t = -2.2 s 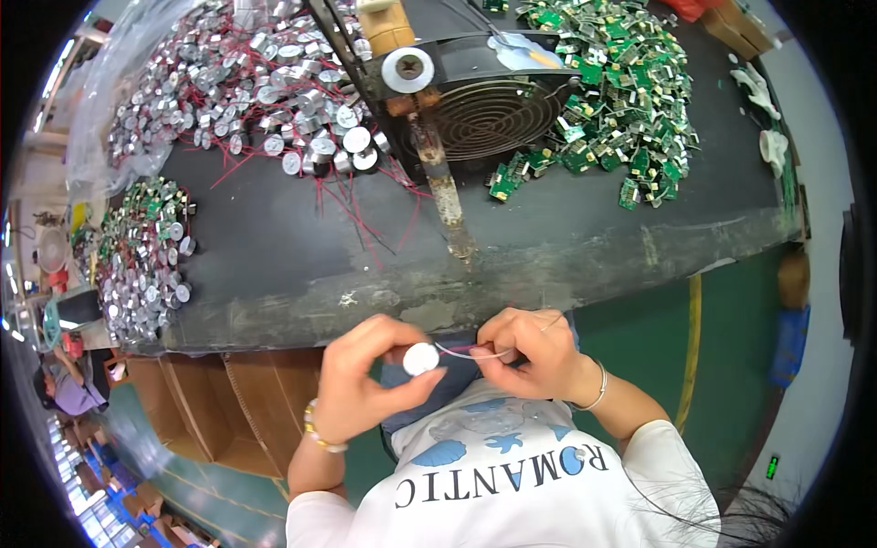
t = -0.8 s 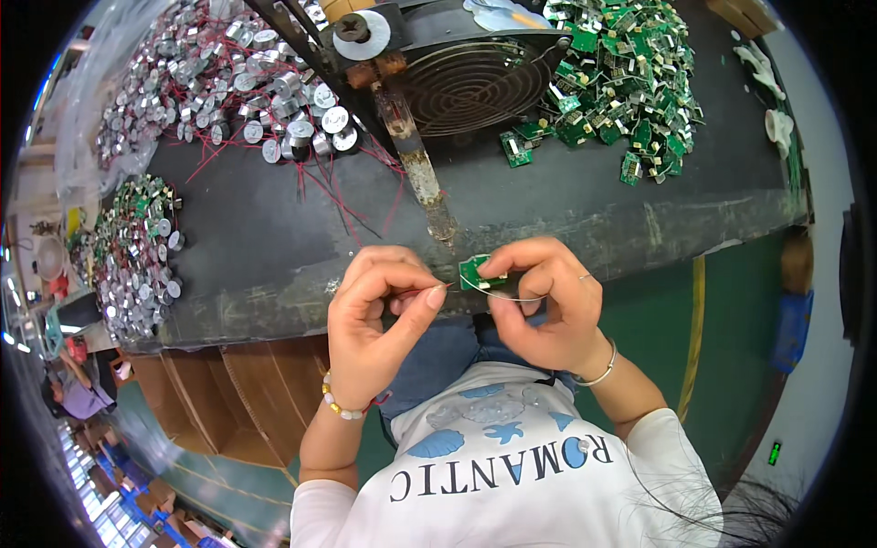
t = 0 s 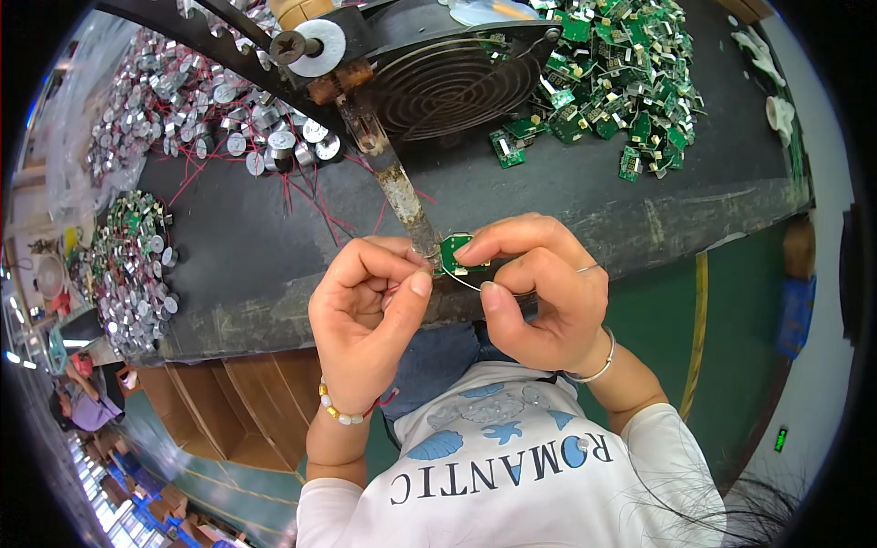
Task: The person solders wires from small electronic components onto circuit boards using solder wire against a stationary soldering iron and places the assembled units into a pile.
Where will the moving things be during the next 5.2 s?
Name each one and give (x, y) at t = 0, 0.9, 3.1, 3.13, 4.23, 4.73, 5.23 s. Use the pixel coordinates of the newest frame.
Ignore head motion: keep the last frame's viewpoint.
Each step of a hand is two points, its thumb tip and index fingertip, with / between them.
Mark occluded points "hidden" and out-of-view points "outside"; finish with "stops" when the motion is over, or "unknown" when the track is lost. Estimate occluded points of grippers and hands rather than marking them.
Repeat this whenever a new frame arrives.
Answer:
solder wire: (469, 285) (463, 286) (608, 176) (615, 181) (475, 302) (469, 286) (465, 283)
small green circuit board: (629, 163) (629, 163) (638, 155) (638, 160) (463, 273) (461, 250) (459, 264)
left hand: (425, 281)/(410, 276) (422, 281)/(408, 280) (374, 294)/(368, 292) (379, 294)/(374, 291) (433, 283)/(422, 282) (421, 271)/(407, 269) (428, 286)/(416, 277)
right hand: (481, 284)/(499, 294) (477, 293)/(501, 306) (619, 175)/(636, 176) (619, 181)/(636, 183) (498, 290)/(514, 305) (487, 280)/(506, 294) (479, 282)/(499, 293)

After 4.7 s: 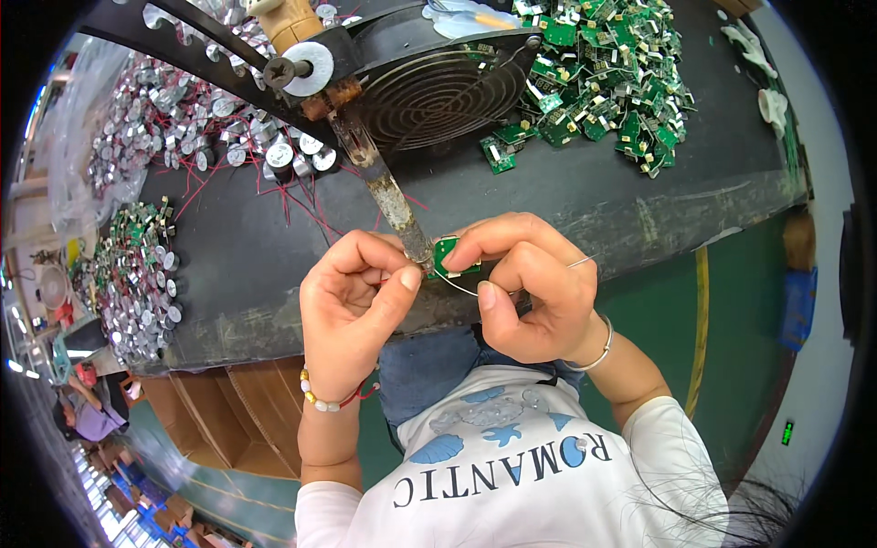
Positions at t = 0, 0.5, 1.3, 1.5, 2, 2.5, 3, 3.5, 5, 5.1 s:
solder wire: (462, 289) (458, 287) (459, 333) (459, 342) (444, 364) (466, 381) (603, 207) (521, 243) (463, 309) (466, 307)
small green circuit board: (452, 255) (451, 268) (164, 248) stops
round silver component with wires: hidden hidden hidden hidden (400, 333) (411, 378) (291, 296) (322, 286) hidden hidden
small green circuit board: hidden hidden hidden hidden hidden hidden (604, 184) (514, 225) (454, 269) (453, 267)
left hand: (415, 276)/(402, 275) (423, 291)/(411, 282) (185, 259)/(158, 252) (241, 220)/(221, 191) (425, 336)/(390, 317) (433, 384)/(428, 347) (357, 279)/(353, 283) (407, 296)/(400, 295) (427, 291)/(417, 283) (424, 289)/(414, 282)
right hand: (479, 284)/(498, 296) (472, 286)/(491, 296) (524, 318)/(522, 312) (488, 345)/(492, 346) (456, 363)/(469, 350) (460, 356)/(495, 359) (604, 199)/(620, 206) (526, 240)/(542, 241) (481, 305)/(496, 304) (482, 298)/(495, 299)

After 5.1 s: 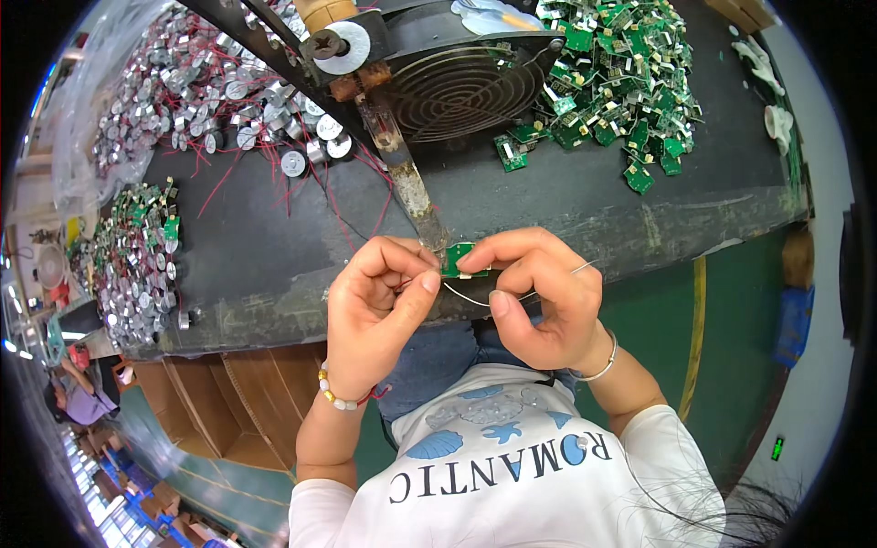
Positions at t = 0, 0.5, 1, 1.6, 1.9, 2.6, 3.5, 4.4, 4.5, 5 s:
solder wire: (473, 301) (469, 280) (466, 282) (463, 308) (499, 292) (485, 329) (596, 209) (514, 307) (494, 308) (469, 284)
small green circuit board: (462, 260) (464, 250) (460, 264) (460, 279) (188, 234) (158, 234) hidden hidden hidden hidden
round silver component with wires: hidden hidden hidden hidden hidden (453, 332) (303, 273) (344, 267) (343, 269) hidden
small green circuit board: hidden hidden hidden hidden hidden hidden (581, 190) (508, 274) (480, 273) (466, 251)
left hand: (432, 282)/(422, 274) (427, 267)/(412, 265) (431, 282)/(420, 271) (428, 291)/(416, 286) (187, 261)/(177, 256) (457, 347)/(457, 315) (374, 265)/(369, 266) (429, 292)/(421, 285) (431, 290)/(426, 283) (431, 281)/(421, 269)
right hand: (489, 293)/(502, 295) (486, 277)/(501, 284) (487, 283)/(503, 292) (487, 297)/(505, 300) (528, 309)/(529, 306) (498, 326)/(495, 326) (589, 198)/(608, 206) (491, 296)/(536, 301) (483, 309)/(523, 305) (488, 286)/(502, 291)

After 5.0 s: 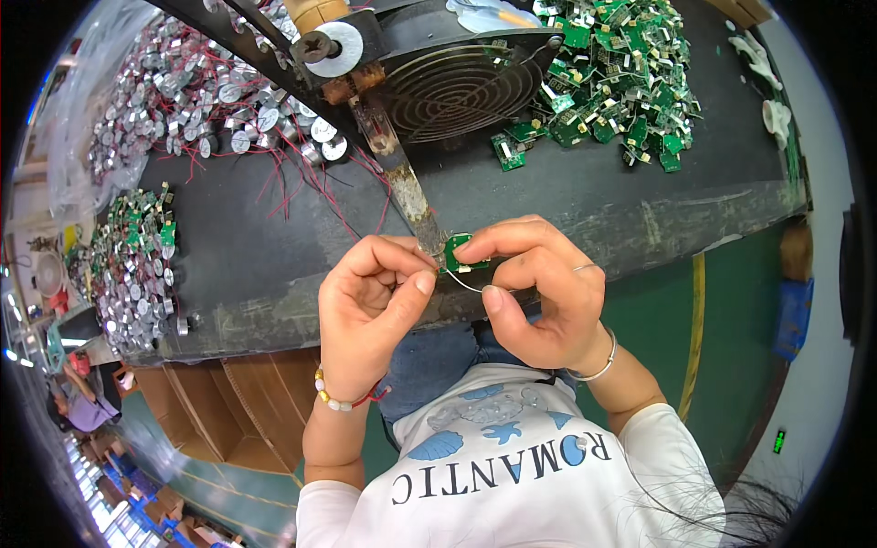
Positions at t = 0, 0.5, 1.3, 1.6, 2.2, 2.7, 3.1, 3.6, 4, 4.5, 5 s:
solder wire: (469, 286) (484, 300) (462, 295) (516, 280) (502, 329) (472, 374) (506, 321) (545, 254) (532, 265) (505, 292) (477, 324)
small green circuit board: (465, 252) (464, 262) (455, 274) (370, 279) (176, 242) stops
round silver component with wires: hidden hidden hidden hidden (306, 219) (308, 246) (310, 269) (314, 299) (334, 291) (338, 297) hidden
small green circuit board: hidden hidden hidden hidden (510, 151) (510, 151) (510, 151) (548, 243) (543, 249) (506, 255) (456, 287)
left hand: (430, 284)/(420, 272) (429, 291)/(421, 279) (431, 284)/(418, 283) (332, 285)/(328, 296) (323, 212)/(295, 189) (428, 369)/(424, 351) (381, 322)/(376, 322) (390, 305)/(383, 305) (417, 304)/(413, 299) (419, 304)/(417, 298) (428, 301)/(424, 298)
right hand: (488, 288)/(502, 293) (488, 299)/(508, 298) (477, 300)/(495, 304) (535, 296)/(535, 296) (533, 331)/(532, 328) (471, 348)/(496, 345) (513, 243)/(527, 242) (549, 254)/(560, 249) (548, 254)/(565, 260) (518, 276)/(543, 287) (483, 316)/(515, 313)

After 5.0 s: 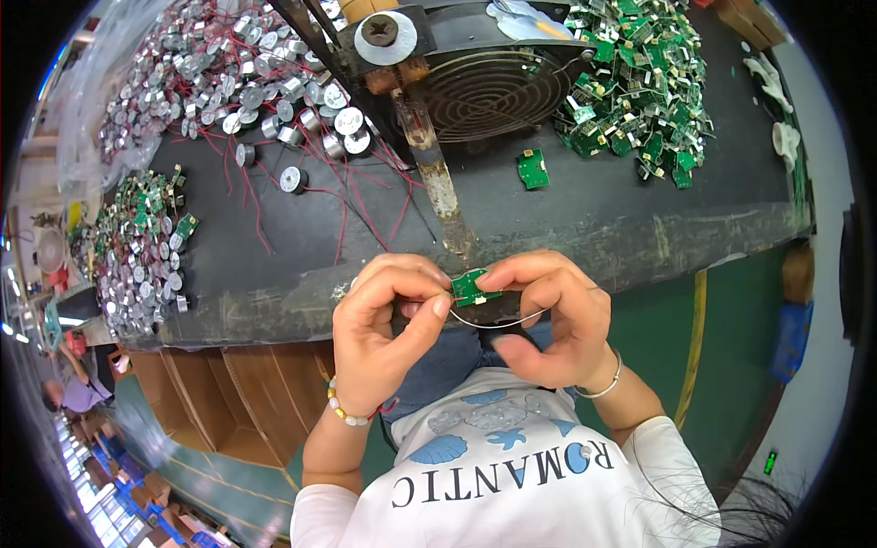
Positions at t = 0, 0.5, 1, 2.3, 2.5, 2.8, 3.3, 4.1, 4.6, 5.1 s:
solder wire: (491, 326) (492, 292) (492, 287) (486, 286) (487, 284) (480, 281) hidden hidden (534, 310) (512, 292)
small green circuit board: (473, 288) (483, 262) (482, 255) (477, 261) (477, 263) (475, 264) (339, 251) (183, 239) stops
round silver component with wires: (292, 179) (292, 179) (292, 179) (292, 179) (292, 179) (292, 179) (292, 179) (317, 250) (336, 295) (343, 287)
small green circuit board: (532, 170) (532, 170) (532, 170) (532, 170) (532, 170) (532, 170) (532, 170) (532, 170) (549, 281) (513, 272)
left hand: (443, 301)/(439, 297) (444, 279)/(437, 273) (438, 273)/(431, 267) (440, 275)/(430, 270) (444, 276)/(434, 271) (440, 277)/(431, 275) (183, 231)/(184, 213) (435, 358)/(432, 339) (404, 304)/(403, 289) (429, 301)/(425, 297)
right hand: (497, 318)/(529, 316) (515, 285)/(534, 296) (514, 278)/(535, 291) (504, 281)/(523, 290) (503, 281)/(521, 290) (496, 286)/(517, 291) (542, 338)/(556, 332) (496, 302)/(520, 314) (527, 290)/(556, 301) (511, 281)/(543, 291)

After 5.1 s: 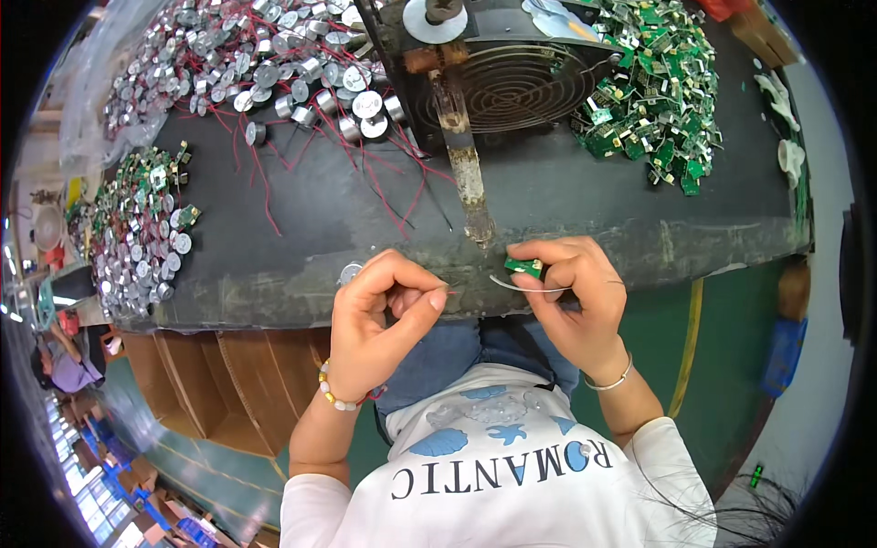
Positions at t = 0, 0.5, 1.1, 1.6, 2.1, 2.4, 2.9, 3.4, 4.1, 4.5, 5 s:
solder wire: (521, 288) (502, 313) (499, 272) (493, 268) (479, 283) (534, 271) (510, 293) (501, 317) (498, 317) (497, 317) (493, 301)
round silver component with wires: (351, 274) hidden hidden hidden hidden (244, 282) (181, 245) stops
small green circuit board: (523, 267) (488, 263) (492, 248) (489, 260) (477, 271) (217, 197) (187, 219) stops
round silver component with wires: hidden hidden hidden hidden hidden hidden (311, 196) (461, 313) (393, 284) (354, 266) hidden
small green circuit board: hidden hidden hidden hidden hidden hidden hidden hidden (650, 183) (492, 273) (490, 270)
left hand: (438, 292)/(435, 287) (465, 281)/(458, 275) (458, 266)/(445, 256) (462, 279)/(453, 265) (458, 283)/(445, 275) (215, 227)/(206, 225) (324, 203)/(301, 182) (470, 329)/(448, 299) (329, 241)/(325, 238) (435, 282)/(428, 280) (458, 287)/(454, 282)
right hand: (520, 276)/(552, 288) (511, 304)/(537, 307) (513, 273)/(536, 286) (501, 278)/(522, 285) (496, 294)/(517, 294) (550, 290)/(555, 289) (536, 309)/(538, 308) (488, 327)/(505, 321) (640, 192)/(654, 196) (506, 303)/(528, 314) (510, 308)/(529, 316)

